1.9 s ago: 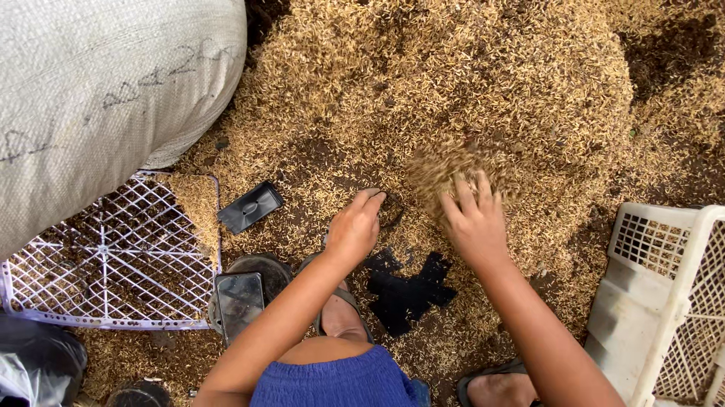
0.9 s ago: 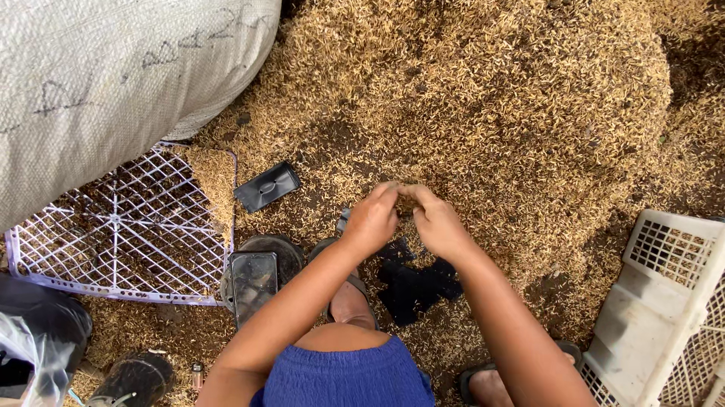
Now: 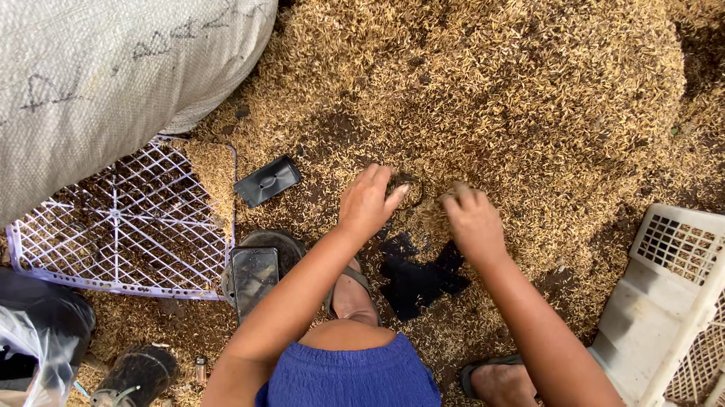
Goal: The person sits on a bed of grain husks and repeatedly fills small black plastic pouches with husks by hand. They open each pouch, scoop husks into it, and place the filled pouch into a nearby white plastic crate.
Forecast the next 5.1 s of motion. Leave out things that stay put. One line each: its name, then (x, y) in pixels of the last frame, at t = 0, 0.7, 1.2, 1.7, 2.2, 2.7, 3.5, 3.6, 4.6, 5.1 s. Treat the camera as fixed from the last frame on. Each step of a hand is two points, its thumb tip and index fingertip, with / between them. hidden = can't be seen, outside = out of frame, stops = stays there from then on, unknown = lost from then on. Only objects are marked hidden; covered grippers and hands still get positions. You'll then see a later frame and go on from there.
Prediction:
left hand: (404, 188)/(390, 174) (388, 186)/(391, 175) (391, 189)/(395, 172) (395, 189)/(386, 173) (403, 181)/(408, 175) (392, 194)/(382, 177) (390, 203)/(383, 183) (390, 196)/(385, 181) (412, 186)/(406, 183) (392, 191)/(388, 179)
right hand: (452, 201)/(441, 189) (416, 208)/(405, 191) (412, 204)/(406, 194) (409, 203)/(424, 180) (408, 197)/(408, 189) (409, 198)/(420, 179) (433, 200)/(434, 186) (424, 202)/(421, 183) (413, 202)/(413, 191) (413, 207)/(424, 186)

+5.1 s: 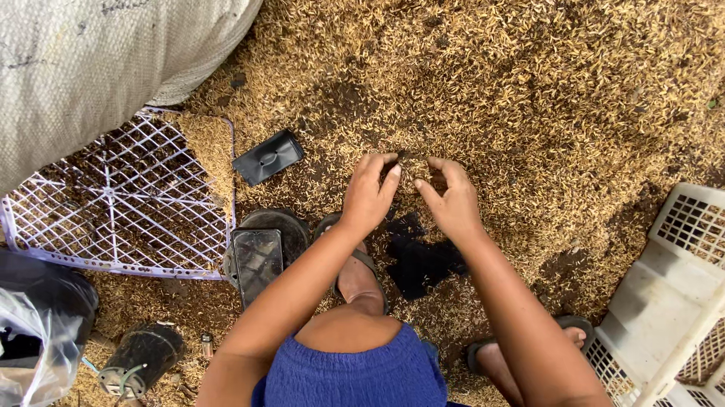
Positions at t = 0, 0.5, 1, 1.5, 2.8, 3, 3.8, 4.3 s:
left hand: (398, 166)/(394, 154) (416, 158)/(415, 156) (404, 177)/(397, 151) (410, 162)/(421, 155) (404, 161)/(418, 131) (394, 169)/(389, 139) (405, 169)/(400, 151) (399, 172)/(388, 160)
right hand: (421, 183)/(432, 161) (414, 177)/(415, 168) (414, 188)/(420, 152) (501, 186)/(529, 158) (415, 179)/(415, 170) (419, 182)/(426, 153) (410, 200)/(419, 167) (407, 184)/(423, 164)

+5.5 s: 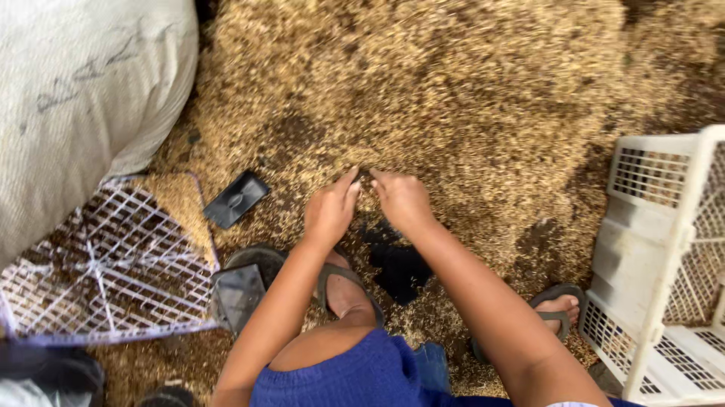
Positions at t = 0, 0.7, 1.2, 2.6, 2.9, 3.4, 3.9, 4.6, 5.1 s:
small black plastic pouch: (365, 183) outside (680, 154) outside stops
small black plastic pouch: hidden (374, 233) (374, 233) (374, 233) (374, 231) (384, 191) (348, 176) (353, 166) (382, 128)
left hand: (360, 181)/(357, 163) (310, 189)/(303, 164) (306, 200)/(299, 175) (337, 199)/(328, 194) (381, 223)/(375, 201) (391, 194)/(382, 159) (349, 167)/(332, 143) (354, 168)/(343, 165) (378, 127)/(369, 108)
right hand: (366, 179)/(365, 168) outside (662, 135)/(666, 133) unknown

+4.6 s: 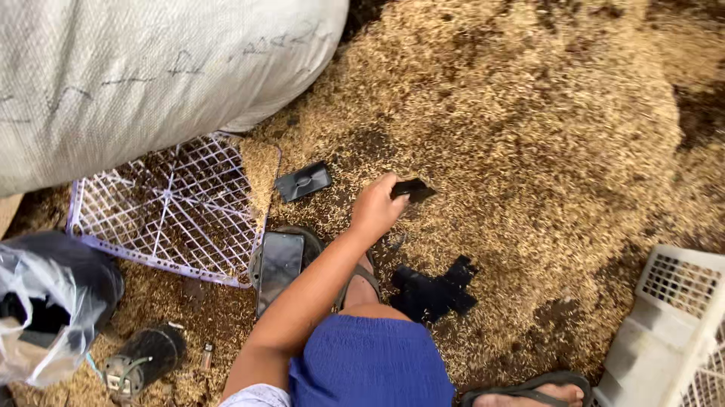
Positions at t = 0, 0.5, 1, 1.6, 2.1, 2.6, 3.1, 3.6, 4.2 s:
small black plastic pouch: (412, 190) (456, 162) outside outside outside outside outside (665, 197) (650, 202)
left hand: (408, 195)/(400, 189) (448, 163)/(445, 146) outside (723, 208)/(708, 196) (690, 183)/(672, 179) (658, 182)/(659, 168) (637, 158)/(653, 133) (604, 155)/(641, 120) (586, 163)/(622, 128)
right hand: (438, 361)/(427, 345) (566, 365)/(547, 332) (702, 226)/(691, 233) outside/(689, 188) (724, 180)/(674, 190) (704, 195)/outside (720, 200)/outside (662, 190)/(693, 157) (643, 191)/(658, 176)

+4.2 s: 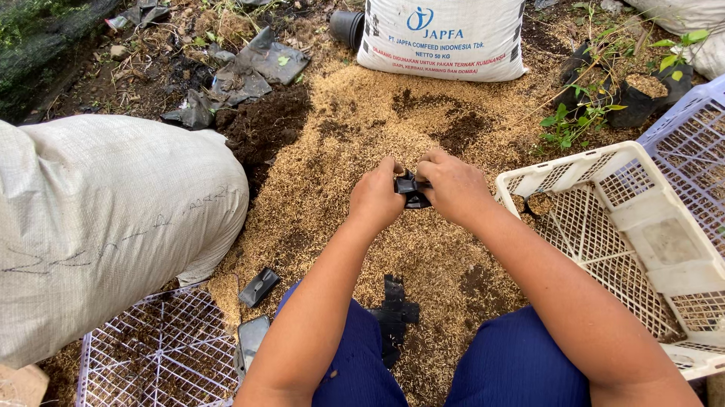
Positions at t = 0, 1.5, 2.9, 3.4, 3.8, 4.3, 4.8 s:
small black plastic pouch: (412, 190) (415, 184) (427, 156) (424, 160) (425, 162) (430, 158) (417, 178)
left hand: (395, 194)/(397, 172) (399, 183)/(396, 172) (401, 164)/(398, 139) (394, 164)/(391, 156) (392, 164)/(388, 166) (397, 161)/(396, 165) (383, 146)/(388, 155)
right hand: (424, 191)/(423, 181) (432, 179)/(429, 169) (435, 152)/(417, 152) (416, 184)/(419, 177) (418, 180)/(421, 171) (418, 186)/(419, 171) (416, 204)/(419, 194)

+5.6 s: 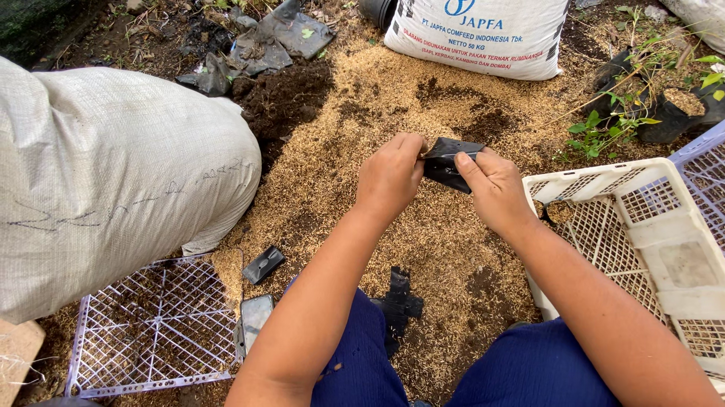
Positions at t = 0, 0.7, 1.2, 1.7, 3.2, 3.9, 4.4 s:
small black plastic pouch: (452, 163) (455, 159) (451, 163) (449, 161) (322, 215) (359, 275) (373, 279)
left hand: (422, 159)/(421, 149) (425, 153)/(418, 158) (419, 155)/(420, 170) (418, 162)/(414, 152) (311, 218)/(313, 209) (345, 281)/(348, 271) (359, 290)/(363, 273)
right hand: (461, 157)/(449, 158) (445, 181)/(446, 167) (437, 193)/(434, 178) (445, 166)/(438, 162) (372, 256)/(367, 253) (411, 295)/(409, 266) (387, 273)/(386, 266)

